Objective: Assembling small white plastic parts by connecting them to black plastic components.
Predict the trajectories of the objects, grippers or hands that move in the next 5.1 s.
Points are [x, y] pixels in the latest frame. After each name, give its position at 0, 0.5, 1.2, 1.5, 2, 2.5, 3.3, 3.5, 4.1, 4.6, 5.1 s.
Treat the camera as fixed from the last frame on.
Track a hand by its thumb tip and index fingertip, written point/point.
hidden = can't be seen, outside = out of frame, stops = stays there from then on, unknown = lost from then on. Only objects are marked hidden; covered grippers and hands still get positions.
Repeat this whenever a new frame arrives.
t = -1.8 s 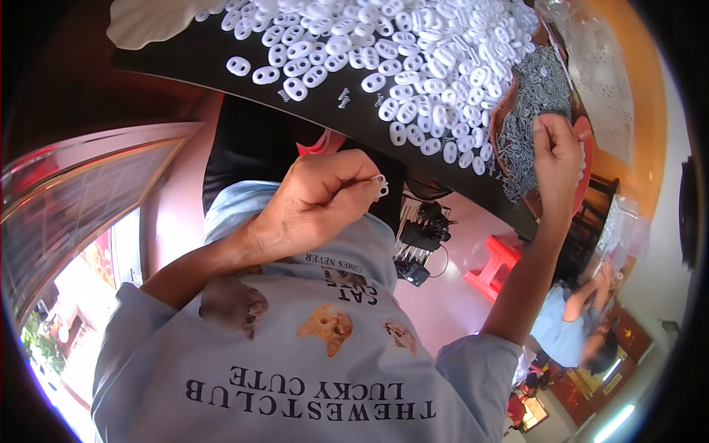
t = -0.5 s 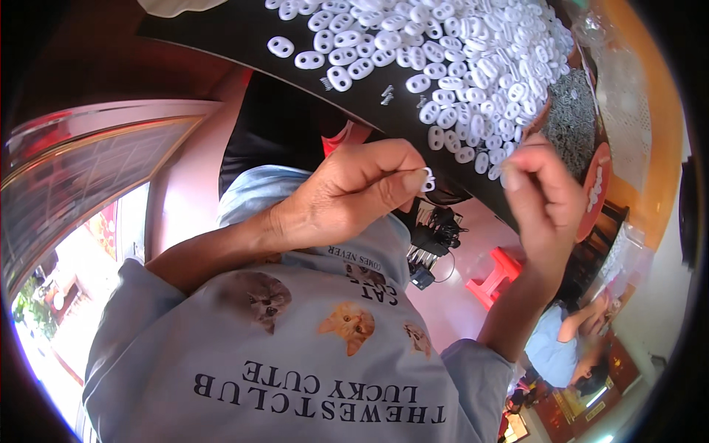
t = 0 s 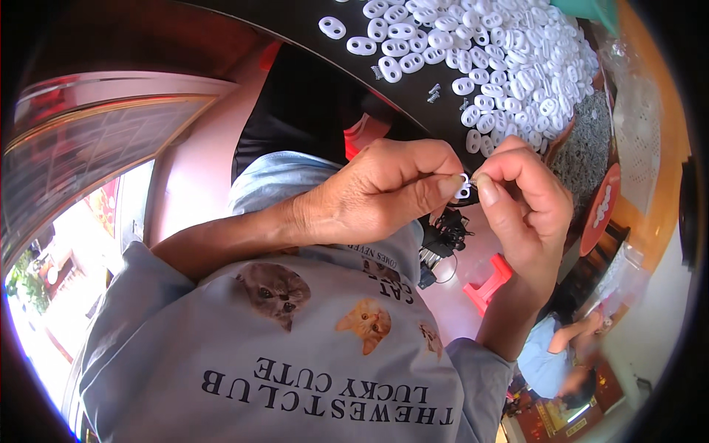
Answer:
small white plastic cord-lock insert: [462, 186] [456, 184] [447, 181] [445, 178] [448, 179] [446, 177] [452, 163] [451, 161] [447, 156] [444, 142] [449, 154]
small metal spring: [472, 181] [464, 176] [458, 179] [454, 177] [455, 177] [458, 172] [464, 163] [463, 161] [460, 156] [456, 142] [458, 154]
white oval two-hole plastic shell: hidden hidden hidden hidden hidden hidden hidden hidden [500, 81] [508, 83] [471, 147]
right hand: [482, 180]/[491, 180] [474, 173]/[480, 173] [466, 177]/[471, 178] [460, 176]/[462, 177] [462, 176]/[458, 178] [459, 168]/[466, 170] [513, 130]/[510, 124] [506, 93]/[503, 80] [504, 83]/[514, 77] [502, 88]/[512, 84] [482, 133]/[481, 122]

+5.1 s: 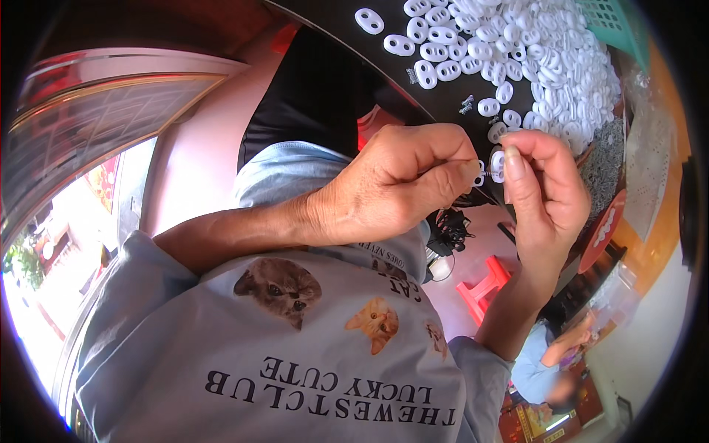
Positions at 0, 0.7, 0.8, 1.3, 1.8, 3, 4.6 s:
white oval two-hole plastic shell: [498, 166] [495, 176] [495, 175] [486, 172] [479, 176] [474, 191] hidden
left hand: [475, 171]/[468, 189] [468, 178]/[462, 191] [468, 174]/[461, 190] [466, 175]/[460, 191] [466, 176]/[460, 195] [475, 173]/[448, 196] [455, 184]/[451, 210]
right hand: [511, 153]/[511, 142] [507, 163]/[508, 148] [507, 163]/[507, 147] [497, 159]/[496, 143] [490, 160]/[491, 134] [461, 191]/[480, 161] [437, 193]/[463, 178]

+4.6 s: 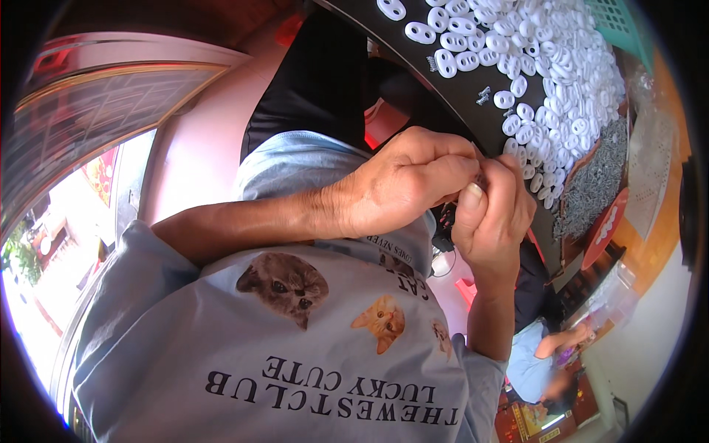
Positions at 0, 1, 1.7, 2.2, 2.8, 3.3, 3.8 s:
white oval two-hole plastic shell: hidden hidden [478, 197] [556, 216] hidden hidden hidden
left hand: [474, 173]/[469, 199] [457, 202]/[450, 208] [474, 182]/[454, 206] [474, 188]/[447, 210] [474, 191]/[452, 212] [480, 177]/[443, 196] [482, 171]/[448, 195]
right hand: [456, 182]/[480, 168] [447, 200]/[463, 184] [441, 228]/[479, 186] [564, 223]/[556, 214] [600, 166]/[601, 156] [560, 94]/[559, 72] [564, 86]/[562, 69]

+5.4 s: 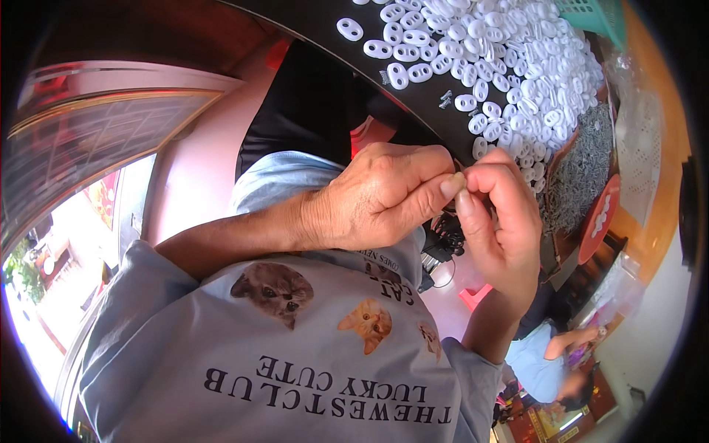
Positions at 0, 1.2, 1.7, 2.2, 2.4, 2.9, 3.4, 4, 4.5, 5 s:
small white plastic cord-lock insert: hidden [458, 179] [446, 195] [443, 188] [444, 181] [448, 180] [448, 184] stops
left hand: [456, 192]/[443, 193] [446, 183]/[441, 190] [441, 197]/[432, 202] [436, 191]/[428, 196] [434, 186]/[427, 191] [440, 184]/[437, 187] [438, 190]/[436, 193] [439, 195]/[433, 198] [442, 193]/[442, 199] [445, 192]/[444, 197]
right hand: [458, 192]/[465, 186] [461, 175]/[471, 181] [502, 150]/[508, 153] [542, 106]/[540, 91] [542, 104]/[539, 91] [558, 172]/[558, 165] [560, 133]/[559, 112] [590, 181]/[592, 174] [584, 167]/[586, 164] [588, 159]/[587, 161]

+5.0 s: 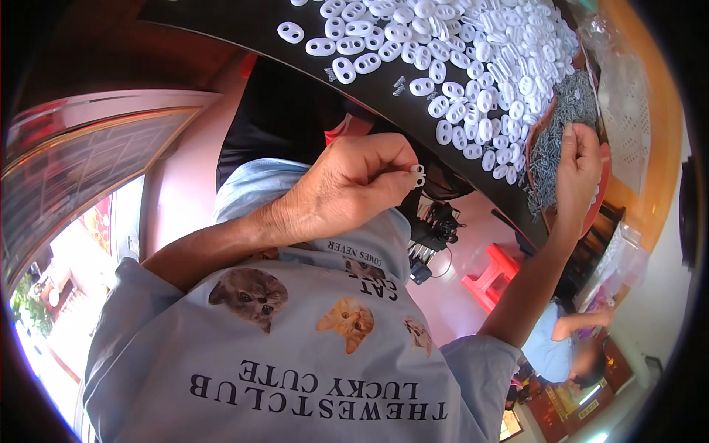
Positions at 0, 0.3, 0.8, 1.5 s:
small metal spring: hidden hidden [437, 174] [420, 166]
right hand: [571, 130]/[570, 131] [571, 135]/[570, 135] [452, 168]/[461, 168] [429, 161]/[438, 161]

